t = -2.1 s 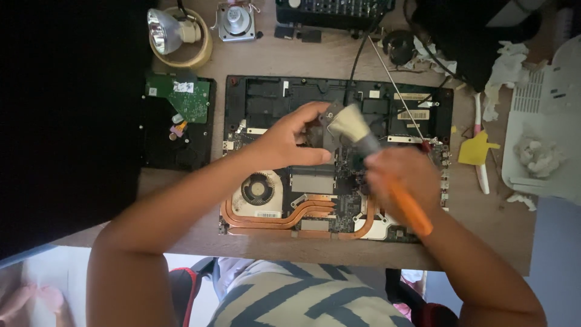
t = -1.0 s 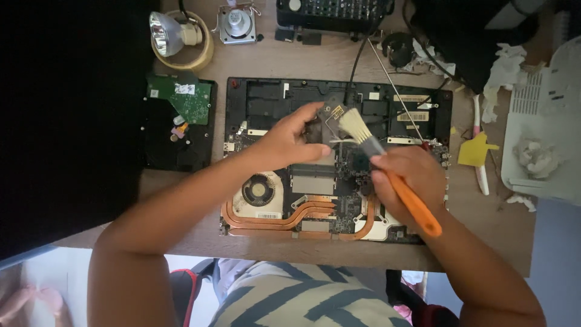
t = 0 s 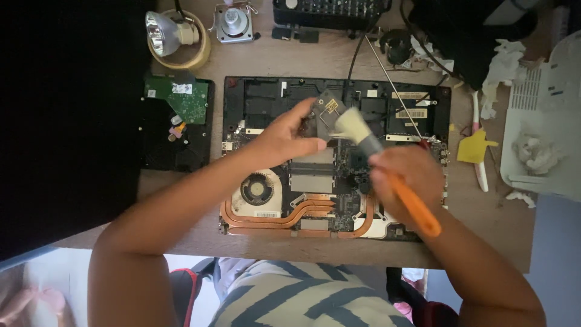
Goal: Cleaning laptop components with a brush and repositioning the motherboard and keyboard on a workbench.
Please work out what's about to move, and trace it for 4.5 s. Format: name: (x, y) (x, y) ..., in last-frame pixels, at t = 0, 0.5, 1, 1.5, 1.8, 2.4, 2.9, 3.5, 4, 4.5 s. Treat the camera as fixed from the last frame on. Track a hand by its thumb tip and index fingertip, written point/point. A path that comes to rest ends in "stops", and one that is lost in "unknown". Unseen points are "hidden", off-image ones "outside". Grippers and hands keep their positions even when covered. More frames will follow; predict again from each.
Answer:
orange-handled paintbrush: (389, 172) (387, 186) (379, 188) (404, 161) (376, 186) (369, 178) (375, 178) (363, 177) (373, 172) (367, 185)
dark plastic lamp housing with lens: (327, 118) (329, 116) (329, 115) (326, 112) (328, 115) (327, 107) (325, 110) (326, 109) (325, 111) (324, 106)
left hand: (322, 146)/(328, 102) (321, 146)/(326, 103) (320, 147)/(325, 103) (318, 142)/(326, 100) (319, 144)/(326, 103) (312, 123)/(321, 100) (316, 123)/(324, 101) (312, 122)/(321, 100) (316, 124)/(328, 105) (309, 129)/(316, 106)
right hand: (376, 177)/(374, 164) (371, 182)/(368, 169) (367, 197)/(370, 191) (372, 192)/(371, 181) (365, 192)/(367, 188) (371, 168)/(364, 153) (361, 186)/(358, 173) (348, 177)/(344, 165) (349, 173)/(346, 159) (353, 188)/(348, 177)

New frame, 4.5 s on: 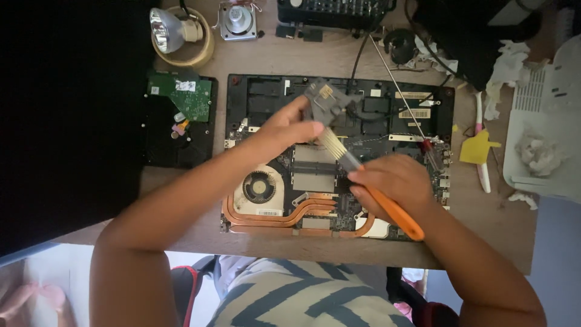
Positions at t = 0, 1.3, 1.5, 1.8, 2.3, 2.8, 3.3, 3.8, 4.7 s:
orange-handled paintbrush: (369, 185) (377, 161) (376, 160) (371, 158) (371, 159) (373, 157) (373, 156) (374, 155) (433, 111)
dark plastic lamp housing with lens: (327, 106) (322, 104) (320, 105) (321, 103) (325, 104) (315, 97) (297, 93) (303, 105) (314, 111)
left hand: (312, 129)/(319, 106) (314, 113)/(322, 103) (315, 113)/(323, 104) (316, 113)/(323, 102) (318, 116)/(324, 104) (306, 95)/(322, 88) (273, 71)/(313, 91) (281, 84)/(331, 104) (310, 99)/(303, 84)
right hand: (356, 188)/(351, 177) (359, 161)/(365, 144) (358, 158)/(363, 138) (354, 157)/(353, 134) (354, 159)/(353, 136) (354, 156)/(352, 135) (353, 156)/(352, 136) (354, 152)/(352, 134) (437, 103)/(420, 77)

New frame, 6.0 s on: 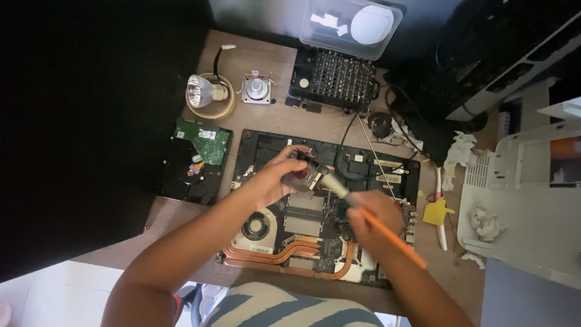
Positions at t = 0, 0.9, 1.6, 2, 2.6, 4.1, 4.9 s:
orange-handled paintbrush: (372, 220) (379, 196) (368, 203) (373, 200) (365, 205) stops
right hand: (348, 212)/(351, 203) (360, 183)/(364, 170) (348, 192)/(350, 181) (351, 187)/(354, 177) (345, 194)/(347, 183) stops

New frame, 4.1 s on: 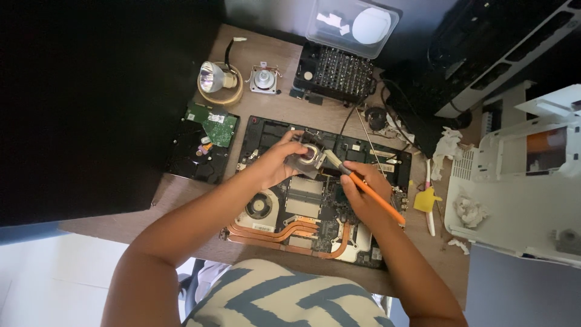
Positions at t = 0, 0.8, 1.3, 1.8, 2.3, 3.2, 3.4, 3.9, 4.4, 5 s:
orange-handled paintbrush: (363, 186) (363, 186) (350, 199) (360, 190) (344, 196) (350, 193) (358, 188) (359, 191) (364, 189) (356, 199)
dark plastic lamp housing with lens: (309, 154) (309, 155) (314, 156) (316, 157) (316, 157) (316, 157) (315, 158) (315, 157) (303, 151) (320, 161)
left hand: (305, 150)/(307, 134) (304, 150)/(307, 134) (310, 157)/(312, 136) (312, 160)/(314, 136) (309, 154)/(313, 136) (310, 153)/(314, 136) (311, 152)/(315, 136) (311, 154)/(316, 136) (292, 131)/(306, 132) (313, 151)/(321, 146)
right hand: (344, 175)/(346, 166) (345, 174)/(347, 164) (335, 184)/(337, 175) (344, 179)/(346, 167) (324, 191)/(323, 179) (329, 187)/(328, 176) (340, 178)/(341, 168) (338, 179)/(337, 170) (344, 180)/(347, 171) (339, 192)/(337, 181)

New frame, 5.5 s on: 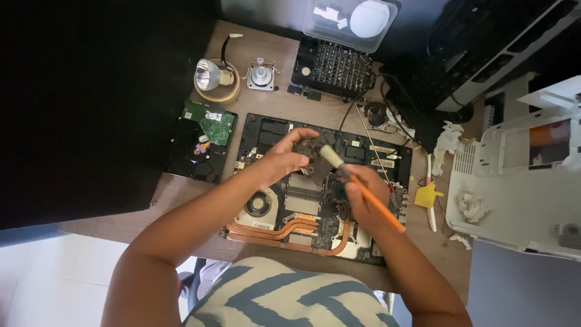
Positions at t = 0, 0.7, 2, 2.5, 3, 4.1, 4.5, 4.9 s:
orange-handled paintbrush: (362, 188) (350, 198) (355, 187) (355, 188) (352, 192) (351, 195) (350, 194) (349, 199)
left hand: (305, 161)/(315, 136) (307, 175)/(318, 139) (307, 170)/(317, 138) (307, 169)/(318, 139) (306, 169)/(317, 137) (307, 172)/(320, 140) (306, 171)/(318, 138) (308, 167)/(315, 135)
right hand: (350, 182)/(345, 169) (329, 189)/(327, 180) (341, 178)/(337, 167) (337, 180)/(335, 171) (331, 186)/(328, 175) stops

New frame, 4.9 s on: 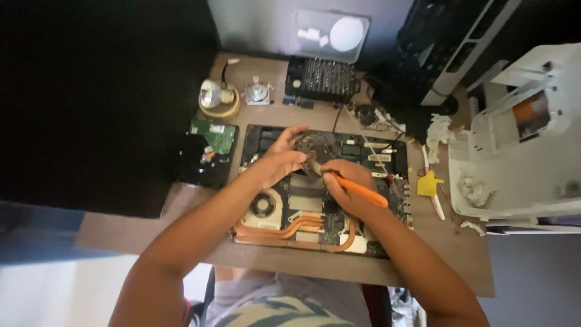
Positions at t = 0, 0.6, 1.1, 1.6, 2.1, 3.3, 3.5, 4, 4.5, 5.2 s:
orange-handled paintbrush: (347, 183) (362, 174) (354, 165) (358, 179) (352, 169) (351, 165) (352, 161) (350, 170) (351, 158) (356, 162)
dark plastic lamp housing with lens: (315, 152) (320, 134) (320, 143) (319, 142) (317, 138) stops
left hand: (304, 158)/(308, 130) (307, 102)/(328, 114) (316, 117)/(331, 125) (315, 117)/(327, 120) (322, 110)/(335, 113) (315, 99)/(318, 115) (313, 110)/(326, 117) (315, 103)/(325, 115) (315, 101)/(324, 115) (315, 110)/(327, 116)
right hand: (326, 175)/(322, 167) (339, 169)/(341, 157) (345, 164)/(339, 150) (340, 174)/(339, 166) (335, 164)/(334, 154) (337, 162)/(336, 150) (338, 157)/(334, 144) (335, 170)/(331, 159) (338, 154)/(335, 141) (341, 157)/(339, 148)

